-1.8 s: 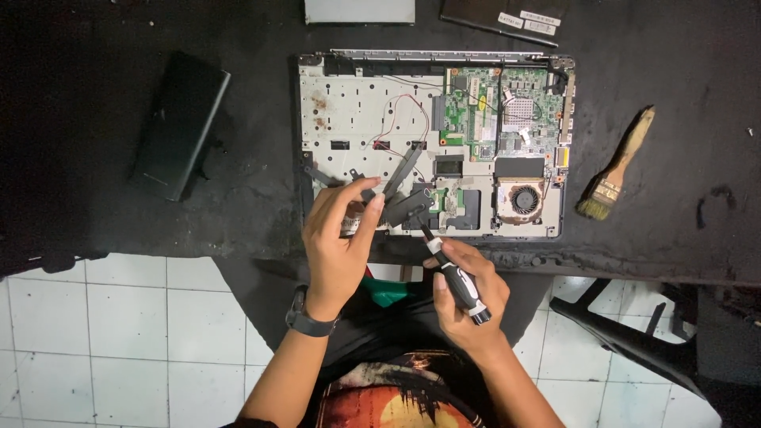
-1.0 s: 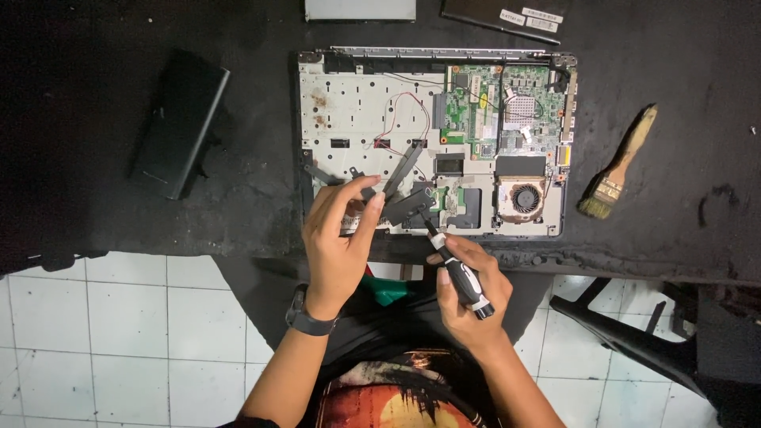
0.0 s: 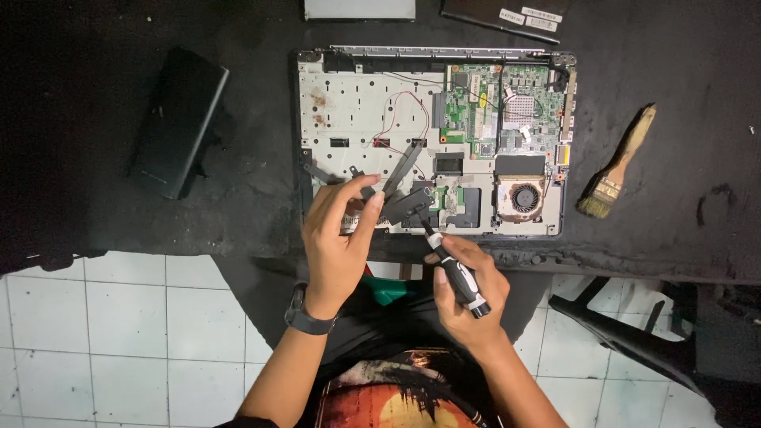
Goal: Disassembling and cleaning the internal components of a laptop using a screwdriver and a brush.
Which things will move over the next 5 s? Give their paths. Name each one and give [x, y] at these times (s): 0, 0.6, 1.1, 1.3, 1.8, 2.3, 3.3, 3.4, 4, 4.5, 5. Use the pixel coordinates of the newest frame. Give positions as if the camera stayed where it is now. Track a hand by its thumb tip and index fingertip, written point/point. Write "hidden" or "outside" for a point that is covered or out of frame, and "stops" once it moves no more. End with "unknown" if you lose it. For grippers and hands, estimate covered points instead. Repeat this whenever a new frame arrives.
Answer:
black and white screwdriver: [455, 275] [459, 276] [460, 279] [459, 286] [470, 324] [475, 326] [673, 158] [673, 162] [682, 176] stops
wooden-handled paintbrush: [617, 165] [617, 165] [617, 165] [617, 165] [617, 165] [617, 165] [617, 165] [617, 165] [677, 134] [565, 221] [597, 235]
black laptop speakers with red wire: [395, 187] [395, 186] [394, 187] [396, 187] [378, 207] [249, 295] [329, 257] [330, 260] [375, 246] [436, 233] [419, 232]
left hand: [382, 194]/[378, 177] [382, 194]/[379, 177] [382, 193]/[380, 178] [380, 197]/[379, 182] [357, 212]/[350, 193] [200, 304]/[162, 285] [332, 283]/[336, 242] [326, 282]/[334, 251] [389, 276]/[365, 209] [449, 263]/[446, 230] [429, 259]/[432, 250]
right hand: [440, 265]/[445, 245] [444, 267]/[450, 247] [443, 270]/[449, 248] [441, 283]/[444, 259] [459, 323]/[467, 304] [461, 323]/[456, 311] [660, 199]/[674, 141] [644, 184]/[677, 145] [681, 128]/[675, 144] [558, 231]/[561, 233] [611, 218]/[622, 204]

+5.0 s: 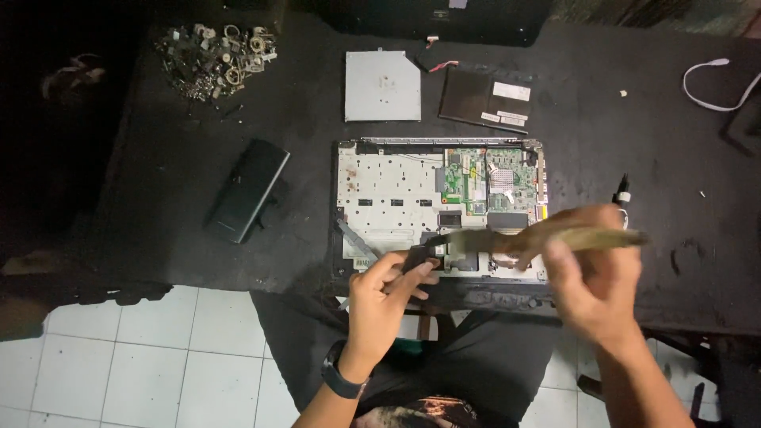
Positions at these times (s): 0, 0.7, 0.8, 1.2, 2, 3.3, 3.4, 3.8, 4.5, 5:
wooden-handled paintbrush: [537, 243] [501, 241] [466, 271] [495, 244] [453, 302] [545, 244] [538, 256] [528, 334] [608, 284] [539, 317]
black laptop speakers with red wire: [421, 253] [431, 253] [434, 250] [415, 236] [399, 220] [382, 268] [405, 281] [484, 310] [562, 258] [478, 311]
left hand: [428, 272]/[432, 268] [437, 268]/[420, 277] [434, 268]/[423, 273] [405, 254]/[411, 261] [383, 247]/[401, 242] [359, 289]/[368, 284] [381, 300]/[387, 292] [475, 308]/[480, 305] [544, 256]/[548, 237] [379, 254]/[385, 236]
right hand: [549, 234]/[558, 226] [493, 259]/[490, 253] [485, 263]/[481, 262] [496, 255]/[502, 242] [470, 304]/[459, 309] [557, 233]/[541, 224] [542, 256]/[530, 251] [498, 330]/[493, 302] [568, 272]/[567, 264] [501, 314]/[497, 307]

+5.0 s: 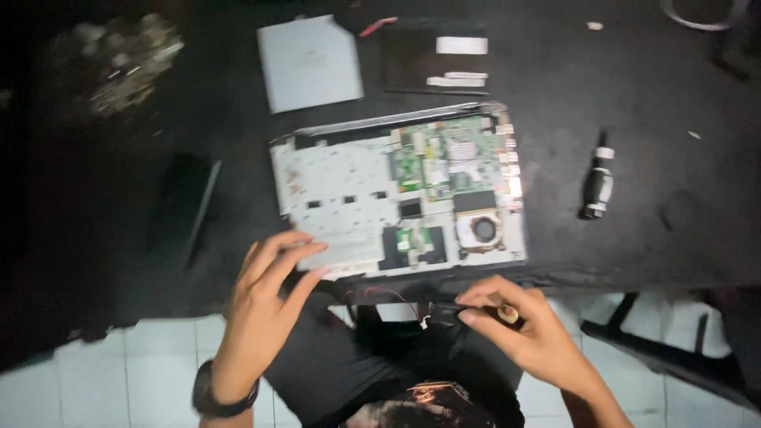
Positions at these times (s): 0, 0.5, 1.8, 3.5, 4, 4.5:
wooden-handled paintbrush: [508, 314] [534, 351] [504, 361] [541, 140] stops
black laptop speakers with red wire: [442, 314] [456, 357] [431, 368] [432, 59] stops
left hand: [321, 273]/[326, 249] [313, 327]/[354, 297] [419, 364]/[411, 365] unknown
right hand: [467, 314]/[463, 306] [476, 356]/[479, 343] [449, 389]/[446, 390] [573, 150]/[579, 142] [504, 201]/[510, 196] [521, 202]/[509, 192]

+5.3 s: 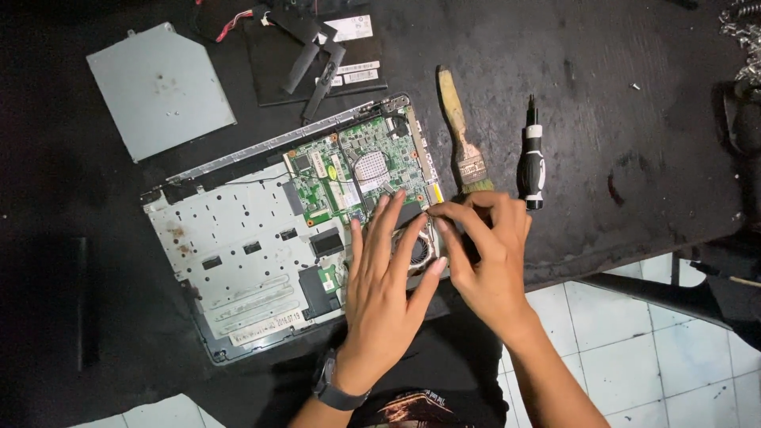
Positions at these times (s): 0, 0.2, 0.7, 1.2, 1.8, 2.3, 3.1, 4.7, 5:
black and white screwdriver: [533, 160] [533, 160] [533, 160] [533, 160] [533, 160] [533, 160] [533, 160] [556, 305] [506, 269]
left hand: [440, 263]/[428, 215] [438, 258]/[427, 214] [436, 260]/[427, 213] [437, 258]/[426, 211] [428, 257]/[426, 212] [429, 254]/[426, 213] [429, 255]/[427, 213] outside outside
right hand: [442, 221]/[433, 209] [443, 220]/[433, 210] [442, 220]/[433, 210] [444, 219]/[433, 210] [444, 219]/[434, 209] [447, 218]/[433, 210] [446, 219]/[434, 211] [521, 355]/[543, 313] [502, 295]/[499, 271]

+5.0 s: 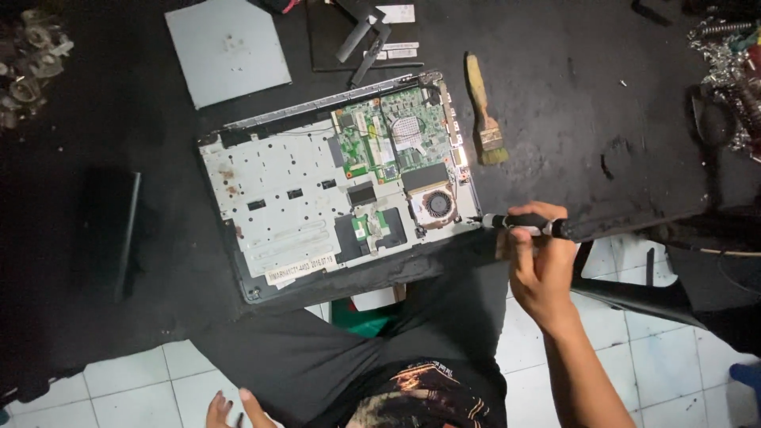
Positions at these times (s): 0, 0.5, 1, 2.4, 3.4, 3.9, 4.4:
black and white screwdriver: [520, 222] [516, 218] [506, 219] [490, 212] [497, 218] [497, 207] [494, 217]
left hand: [246, 386]/[227, 391] [244, 392]/[241, 381] [242, 391]/[241, 382] [241, 384]/[241, 382] [238, 385]/[245, 376] unknown
right hand: [523, 228]/[517, 215] [513, 216]/[509, 213] [495, 218]/[501, 206] [468, 220]/[514, 210] [475, 232]/[522, 218] [472, 217]/[527, 191] [467, 230]/[519, 212]

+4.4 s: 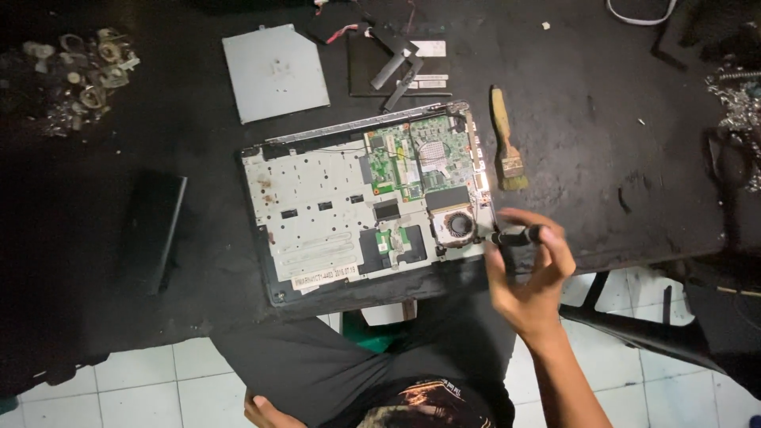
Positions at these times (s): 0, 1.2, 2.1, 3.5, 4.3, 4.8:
black and white screwdriver: [515, 237] [550, 226] [518, 259] [500, 230] [458, 249] [454, 250]
left hand: [254, 393]/[253, 389] [189, 398]/[179, 392] [309, 179]/[308, 174] unknown
right hand: [487, 247]/[540, 233] [519, 233]/[608, 216] [493, 269]/[574, 245] [479, 242]/[556, 227] [440, 255]/[472, 249] [445, 262]/[470, 246]

